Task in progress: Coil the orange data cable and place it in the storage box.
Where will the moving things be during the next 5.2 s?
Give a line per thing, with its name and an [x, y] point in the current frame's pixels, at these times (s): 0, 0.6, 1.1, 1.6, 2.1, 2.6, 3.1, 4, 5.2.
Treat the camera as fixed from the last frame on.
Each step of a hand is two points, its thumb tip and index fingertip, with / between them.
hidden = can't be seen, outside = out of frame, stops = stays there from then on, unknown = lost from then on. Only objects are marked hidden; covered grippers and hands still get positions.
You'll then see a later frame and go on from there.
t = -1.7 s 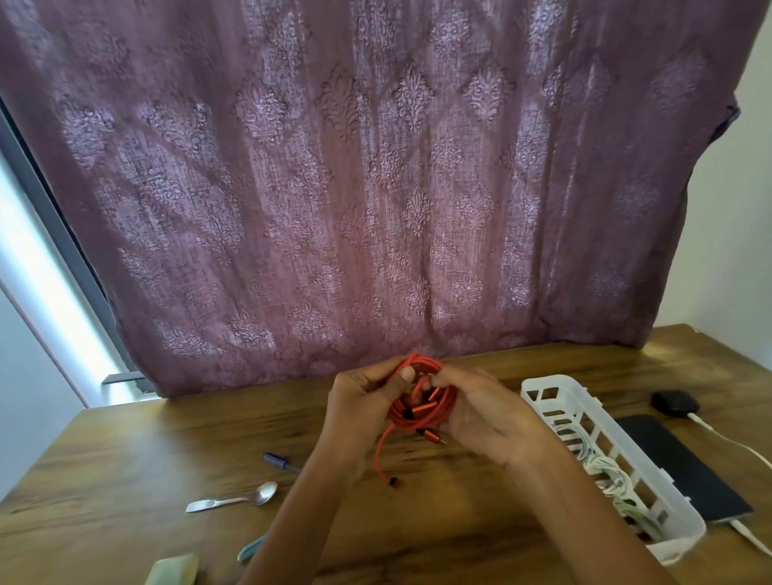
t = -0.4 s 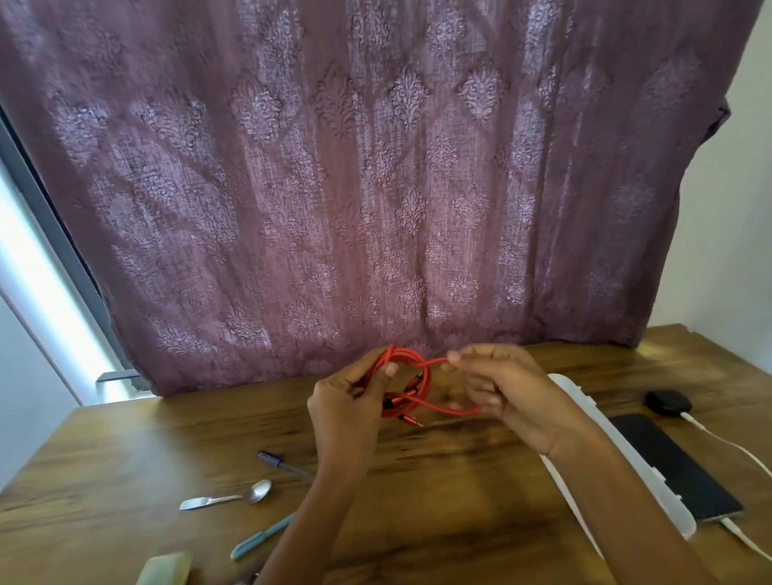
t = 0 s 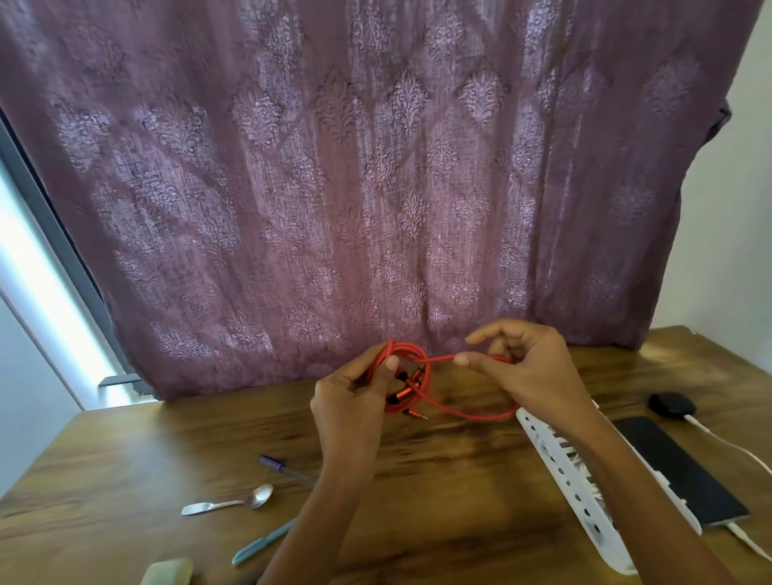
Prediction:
orange data cable: [402, 379] [398, 370] [396, 370] [404, 362] [416, 365] [427, 379] [421, 375] [410, 353] [395, 360]
left hand: [397, 358]/[392, 339] [387, 359]/[376, 344] [384, 362]/[378, 347] [397, 368]/[386, 358] [409, 369]/[414, 363] [422, 392]/[424, 383] [411, 382]/[415, 376] [407, 369]/[413, 351] [375, 355]/[383, 354]
right hand: [451, 360]/[464, 345] [493, 327]/[467, 347] [473, 335]/[467, 343] [440, 353]/[413, 370] [416, 376]/[408, 374] [427, 383]/[418, 384] [415, 382]/[405, 372] [405, 366]/[400, 361] [438, 342]/[435, 357]

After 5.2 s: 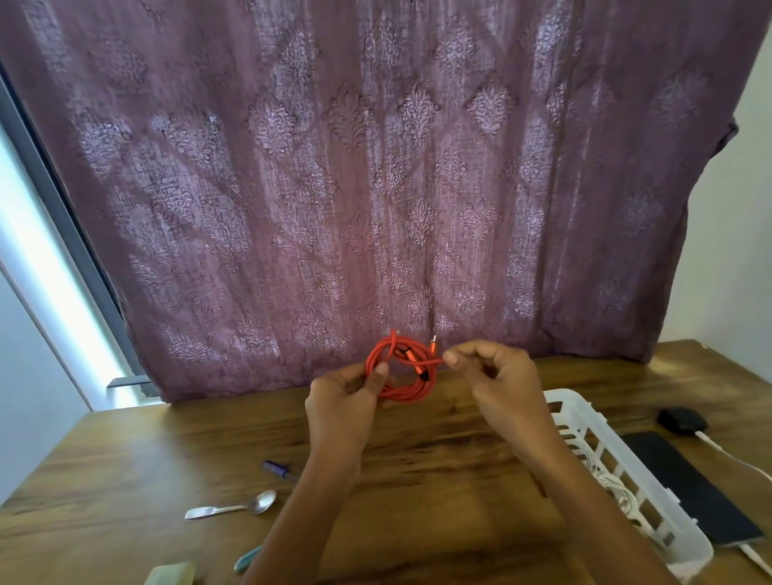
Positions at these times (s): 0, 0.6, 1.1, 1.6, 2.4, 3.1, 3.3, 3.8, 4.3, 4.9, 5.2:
orange data cable: [402, 368] [434, 428] [440, 418] [422, 398] [427, 390] [417, 384] [418, 384] [411, 386] [420, 385] [430, 392] [431, 388]
left hand: [382, 363]/[390, 362] [440, 414]/[439, 342] [447, 404]/[441, 390] [423, 382]/[426, 393] [429, 371]/[432, 363] [418, 371]/[426, 368] [418, 375]/[424, 364] [403, 381]/[408, 358] [410, 382]/[422, 374] [416, 382]/[421, 384] [414, 380]/[416, 385]
right hand: [445, 351]/[442, 366] [434, 376]/[426, 392] [438, 364]/[437, 373] [429, 401]/[429, 369] [433, 385]/[426, 360] [436, 370]/[437, 393] [441, 362]/[447, 399] [452, 349]/[453, 372] [445, 362]/[430, 383] [444, 379]/[457, 362] [443, 376]/[471, 360]

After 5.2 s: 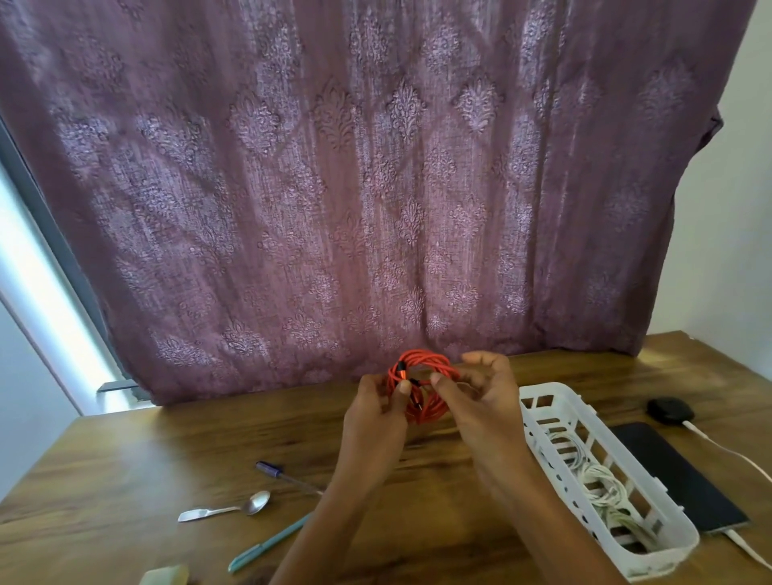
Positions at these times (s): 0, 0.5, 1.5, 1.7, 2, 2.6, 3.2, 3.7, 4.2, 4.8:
orange data cable: [421, 385] [419, 383] [425, 387] [420, 394] [424, 400] [400, 393] [391, 384] [394, 375] [413, 377] [545, 405]
left hand: [404, 377]/[406, 381] [411, 369]/[411, 375] [417, 388]/[420, 383] [413, 391]/[413, 385] [421, 396]/[423, 387] [394, 387]/[399, 385] [384, 378]/[393, 374] [376, 364]/[387, 370] [400, 371]/[410, 372] [531, 406]/[521, 403]
right hand: [433, 373]/[459, 355] [432, 376]/[441, 369] [441, 388]/[430, 376] [433, 394]/[429, 385] [427, 421]/[441, 411] [418, 399]/[415, 383] [423, 383]/[409, 378] [416, 410]/[411, 394] [443, 390]/[440, 383] [568, 410]/[571, 410]

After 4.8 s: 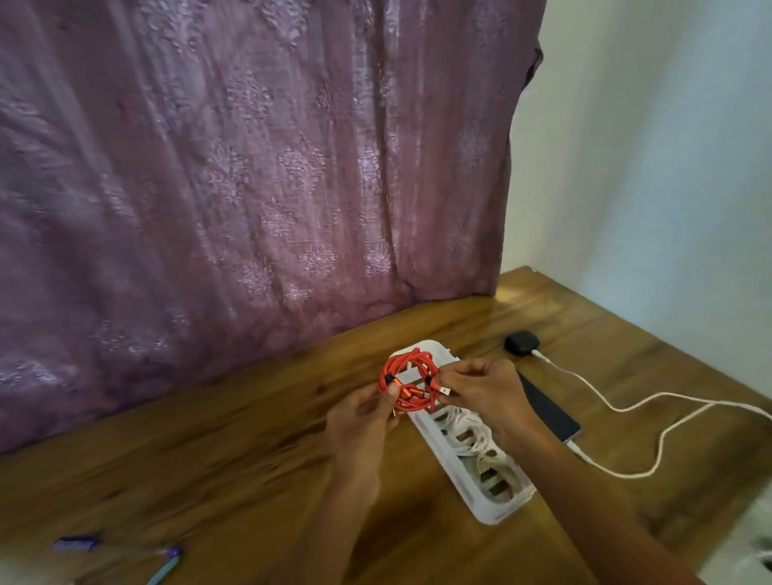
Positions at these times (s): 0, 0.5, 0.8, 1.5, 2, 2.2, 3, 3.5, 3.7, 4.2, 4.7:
orange data cable: [410, 380] [425, 357] [419, 372] [421, 379] [421, 379] [421, 381] [576, 266] [578, 293] [571, 299] stops
white plastic storage basket: [462, 431] [462, 431] [462, 431] [462, 431] [462, 423] [462, 426] [640, 294] [643, 308] [638, 310] [645, 308] [654, 307]
left hand: [397, 384]/[389, 380] [420, 382]/[404, 362] [415, 388]/[395, 366] [430, 390]/[413, 370] [450, 449]/[445, 418] [452, 452]/[437, 424] [637, 311]/[623, 295] [638, 308]/[642, 308] [634, 311]/[620, 320] [640, 310]/[617, 320] [643, 309]/[636, 317]
right hand: [434, 378]/[436, 378] [430, 349]/[433, 344] [421, 356]/[427, 361] [455, 355]/[455, 354] [503, 421]/[491, 405] [507, 422]/[494, 404] [683, 287]/[671, 278] [670, 311]/[658, 303] [668, 312]/[655, 303] [662, 320]/[658, 298] [672, 322]/[668, 305]

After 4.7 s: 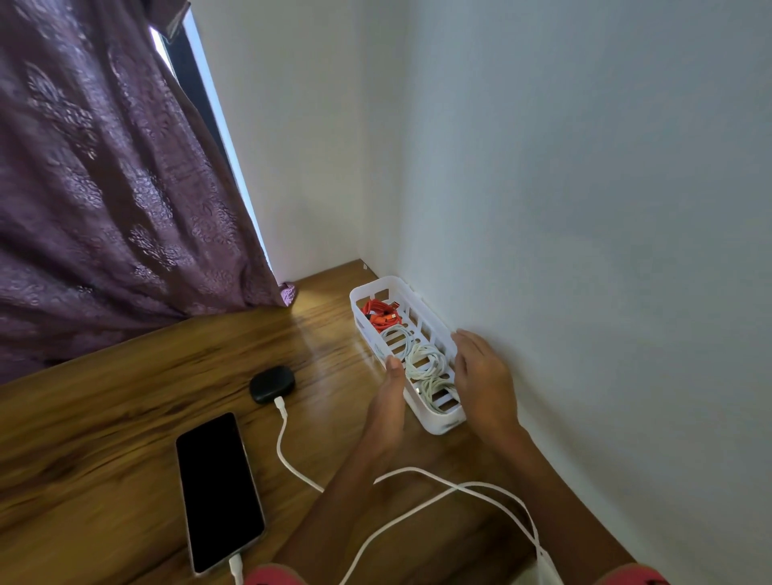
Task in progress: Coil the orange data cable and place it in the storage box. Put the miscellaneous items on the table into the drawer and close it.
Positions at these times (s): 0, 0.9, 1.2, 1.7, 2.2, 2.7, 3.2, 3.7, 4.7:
white plastic storage basket: [409, 353] [391, 322] stops
left hand: [399, 354]/[413, 355] outside unknown
right hand: [450, 366]/[454, 339] outside/[78, 558] outside outside unknown

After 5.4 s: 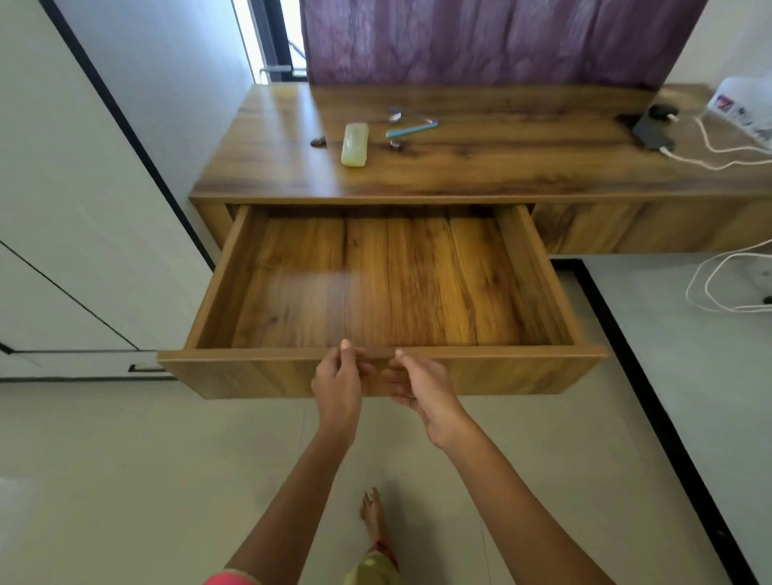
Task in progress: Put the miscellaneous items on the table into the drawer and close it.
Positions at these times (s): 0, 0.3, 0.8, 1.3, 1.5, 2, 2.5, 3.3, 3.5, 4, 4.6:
pale yellow plastic case: [355, 144] [355, 144] [355, 144] [351, 131] [351, 130] [388, 135] [495, 247] [489, 225] [489, 225] hidden hidden
small dark metal knob: [318, 142] [318, 142] [318, 142] [321, 145] [323, 148] [359, 178] [452, 283] [464, 307] stops
round shiny metal piece with ring: [394, 145] [394, 145] [394, 145] [394, 145] [394, 145] [394, 145] [394, 145] [394, 145] [394, 145] [397, 150] [387, 166]
light blue pen: [411, 129] [411, 129] [411, 129] [411, 129] [411, 129] [411, 129] [411, 129] [411, 129] [411, 129] [410, 133] [408, 150]
left hand: [344, 335]/[367, 348] [351, 218]/[370, 232] [327, 137]/[326, 136] [319, 148]/[316, 136] [321, 148]/[319, 141] [368, 185]/[358, 176] [460, 280]/[448, 273] [427, 218]/[421, 212] [390, 152]/[386, 145] [402, 149]/[391, 137] [396, 169]/[387, 163]
right hand: [398, 345]/[387, 357] [393, 225]/[386, 238] [361, 128]/[373, 131] [337, 151]/[356, 124] [339, 153]/[357, 126] [381, 171]/[401, 150] [484, 284]/[504, 265] [446, 209]/[461, 193] [417, 152]/[424, 136] [414, 139]/[406, 126] [410, 156]/[411, 154]

